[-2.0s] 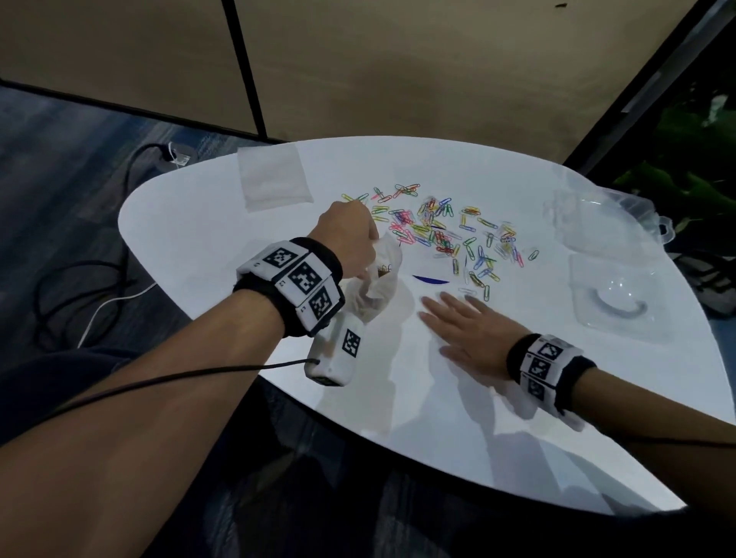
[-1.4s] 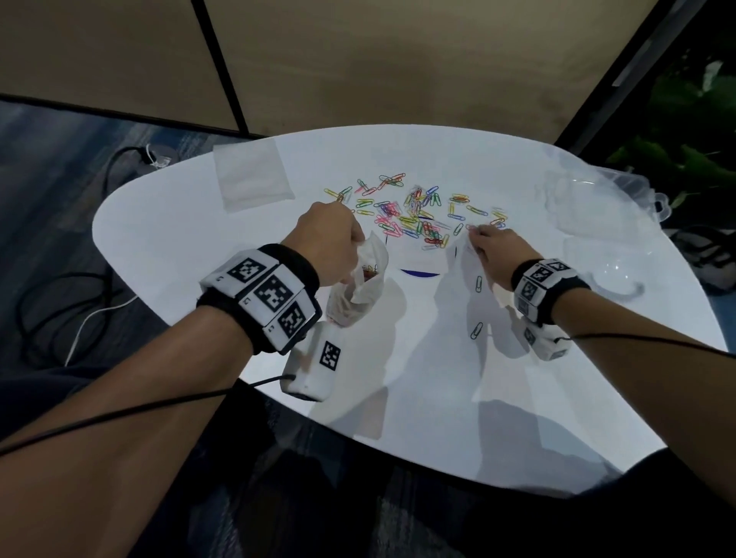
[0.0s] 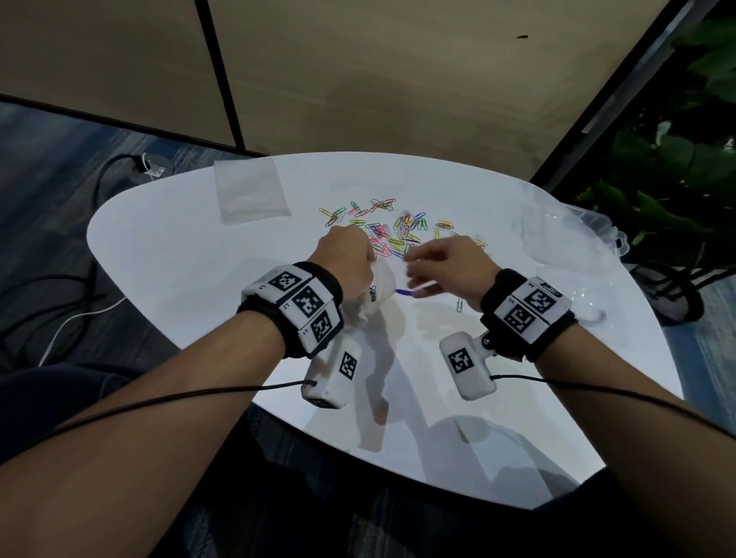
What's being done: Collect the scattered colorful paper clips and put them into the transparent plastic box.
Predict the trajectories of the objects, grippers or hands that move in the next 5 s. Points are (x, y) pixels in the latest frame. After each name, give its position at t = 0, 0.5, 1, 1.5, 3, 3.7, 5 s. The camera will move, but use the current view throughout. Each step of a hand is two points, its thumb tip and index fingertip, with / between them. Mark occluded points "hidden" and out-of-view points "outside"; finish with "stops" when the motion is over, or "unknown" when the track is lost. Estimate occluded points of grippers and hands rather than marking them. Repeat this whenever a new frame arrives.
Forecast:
small clear plastic bag: (371, 297) (368, 296) (363, 296) (361, 298) (355, 293) (365, 291) (337, 285)
left hand: (361, 261)/(374, 262) (358, 263)/(364, 261) (354, 266)/(367, 265) (355, 264)/(367, 264) (346, 257)/(359, 254) (359, 260)/(371, 259) (323, 248)/(336, 244)
right hand: (409, 269)/(407, 266) (442, 312)/(475, 287) (447, 269)/(438, 254) (447, 271)/(452, 268) (420, 269)/(406, 241) (437, 249)/(439, 249) (434, 297)/(447, 273)

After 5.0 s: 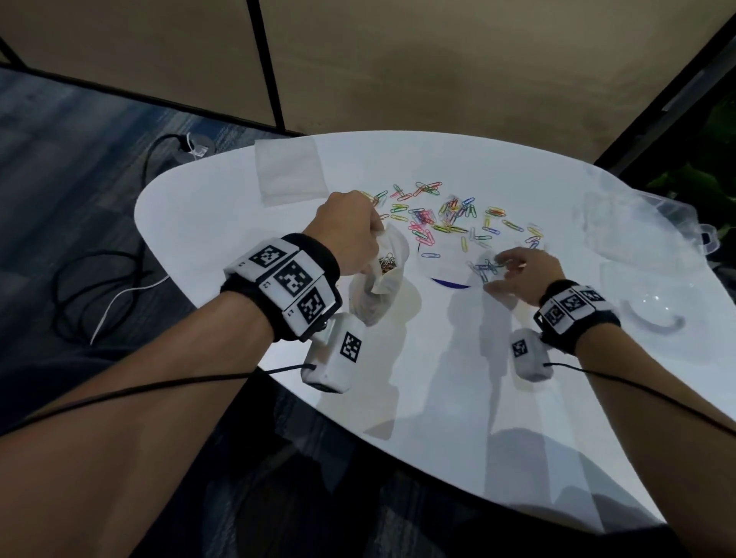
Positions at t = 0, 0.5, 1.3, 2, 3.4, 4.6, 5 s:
small clear plastic bag: (379, 274) (367, 278) (386, 268) (398, 264) (405, 276) (345, 266) (359, 263)
bunch of colorful paper clips: (446, 220) (433, 217) stops
left hand: (367, 234)/(381, 230) (352, 239)/(367, 240) (370, 231)/(384, 230) (387, 217)/(403, 217) (406, 229)/(416, 230) (333, 223)/(350, 222) (346, 223)/(362, 218)
right hand: (482, 290)/(497, 265) (441, 240)/(428, 201) (446, 220)/(441, 217) (515, 229)/(525, 218) (423, 237)/(418, 240) (452, 225)/(449, 226) (456, 217)/(455, 212)

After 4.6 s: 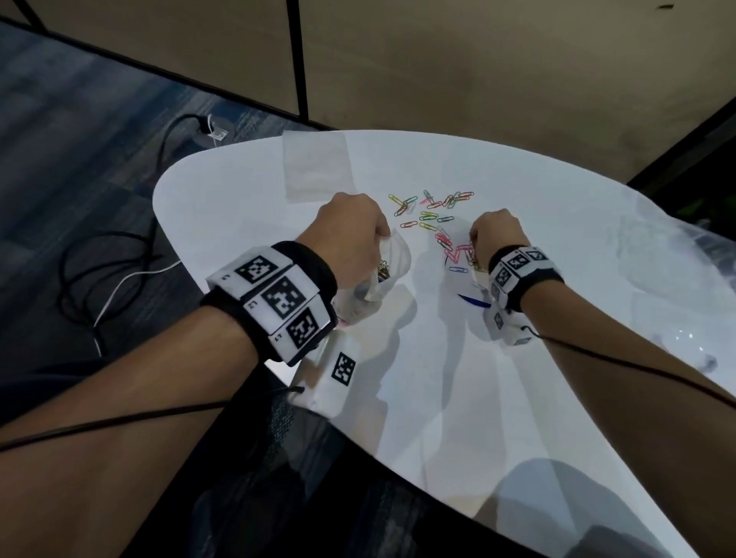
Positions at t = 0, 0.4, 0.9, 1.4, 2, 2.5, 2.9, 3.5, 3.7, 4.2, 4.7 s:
small clear plastic bag: (376, 278) (391, 276) (440, 287) (445, 284) (406, 258) (389, 264) (389, 262) (360, 240) (355, 237) (369, 244) (358, 243)
bunch of colorful paper clips: (439, 228) (439, 228) (439, 228) (439, 228) (439, 228) (439, 228) (433, 201) (433, 226) (433, 226) (428, 229) (401, 211)
left hand: (369, 233)/(385, 232) (382, 234)/(398, 229) (437, 239)/(450, 235) (433, 237)/(442, 238) (407, 210)/(416, 220) (393, 216)/(402, 224) (381, 211)/(397, 224) (349, 195)/(366, 201) (346, 194)/(363, 199) (360, 199)/(375, 203) (348, 205)/(363, 200)
right hand: (482, 239)/(478, 240) (492, 234)/(491, 229) (458, 259)/(463, 249) (518, 262)/(496, 251) (462, 265)/(475, 233) (482, 257)/(473, 257) (431, 206)/(422, 201) (449, 191)/(444, 186) (448, 197)/(455, 183) (439, 230)/(436, 231) (398, 214)/(391, 216)

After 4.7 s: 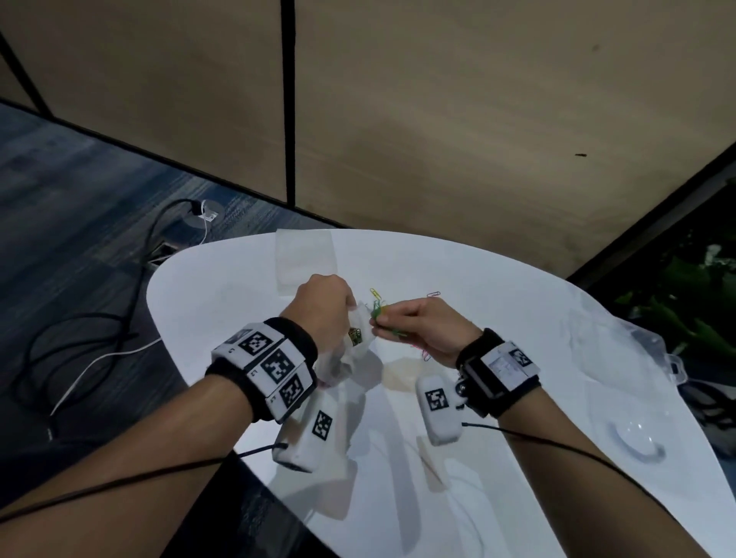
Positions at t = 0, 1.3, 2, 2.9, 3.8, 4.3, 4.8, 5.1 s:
small clear plastic bag: (347, 345) (330, 340) (337, 346) (335, 360) (340, 348) (339, 349) (345, 351) (343, 356)
bunch of colorful paper clips: (386, 318) (409, 330) (419, 339) (445, 340) (393, 351) (438, 362) (428, 379) (428, 379)
left hand: (340, 312)/(353, 306) (318, 303)/(336, 303) (331, 318)/(343, 309) (346, 313)/(355, 314) (332, 313)/(349, 311) (334, 312)/(348, 311) (337, 312)/(352, 315) (345, 323)/(358, 317)
right hand: (384, 321)/(377, 320) (421, 305)/(427, 293) (416, 349)/(402, 332) (357, 328)/(350, 327) (394, 342)/(393, 323) (428, 399)/(419, 390) (434, 339)/(433, 332) (380, 332)/(377, 324)

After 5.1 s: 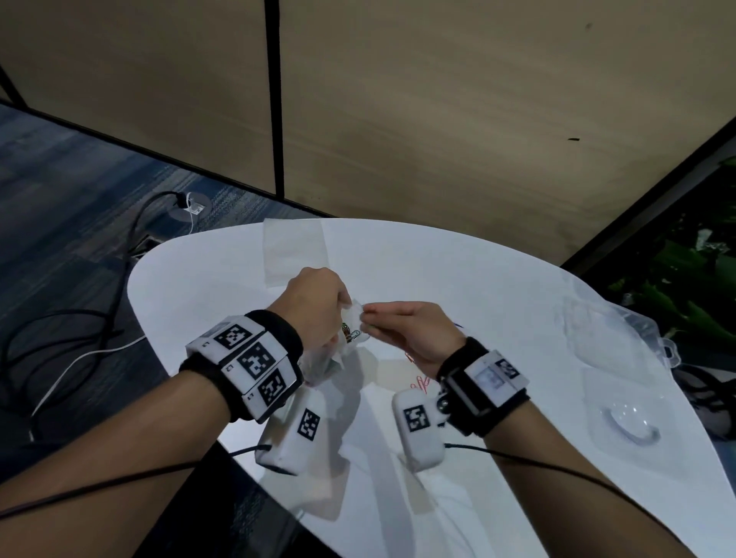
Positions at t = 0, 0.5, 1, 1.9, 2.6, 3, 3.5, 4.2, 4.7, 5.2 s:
bunch of colorful paper clips: (419, 375) (419, 375) (419, 375) (410, 381) (407, 383) (407, 383) (386, 391) (400, 395) stops
left hand: (335, 311)/(348, 304) (333, 309)/(348, 309) (324, 308)/(340, 303) (330, 315)/(344, 310) (337, 315)/(349, 313) (329, 310)/(343, 308) (331, 319)/(342, 307) (324, 325)/(339, 313) (329, 315)/(343, 311) (326, 312)/(341, 309)
right hand: (372, 320)/(369, 311) (365, 324)/(343, 321) (442, 315)/(428, 306) (422, 406)/(415, 398) (370, 329)/(368, 320) (440, 330)/(432, 320) (380, 410)/(370, 374) (418, 431)/(414, 426) (407, 342)/(410, 337) (400, 330)/(391, 322)

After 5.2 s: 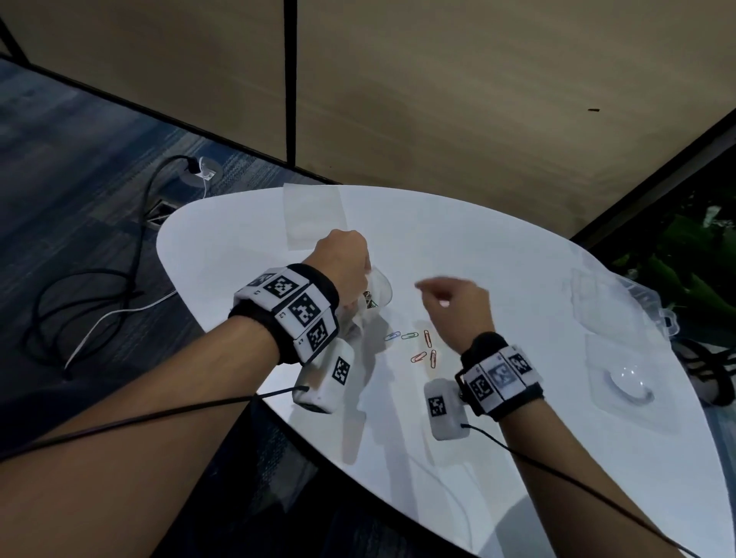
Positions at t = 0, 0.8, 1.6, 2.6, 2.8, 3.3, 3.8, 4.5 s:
bunch of colorful paper clips: (420, 346) (416, 369) (411, 306) (427, 400) (419, 397) (432, 383) (443, 369) (415, 309)
left hand: (356, 270)/(368, 269) (355, 275)/(364, 272) (358, 275)/(369, 274) (363, 271)/(370, 275) (364, 273)/(372, 277) (362, 280)/(373, 277) (361, 277)/(376, 276) (365, 276)/(377, 282)
right hand: (422, 291)/(413, 284) (423, 380)/(423, 377) (413, 302)/(416, 299) (425, 411)/(430, 400) (422, 398)/(423, 402) (447, 380)/(440, 381) (451, 366)/(446, 363) (414, 296)/(418, 303)

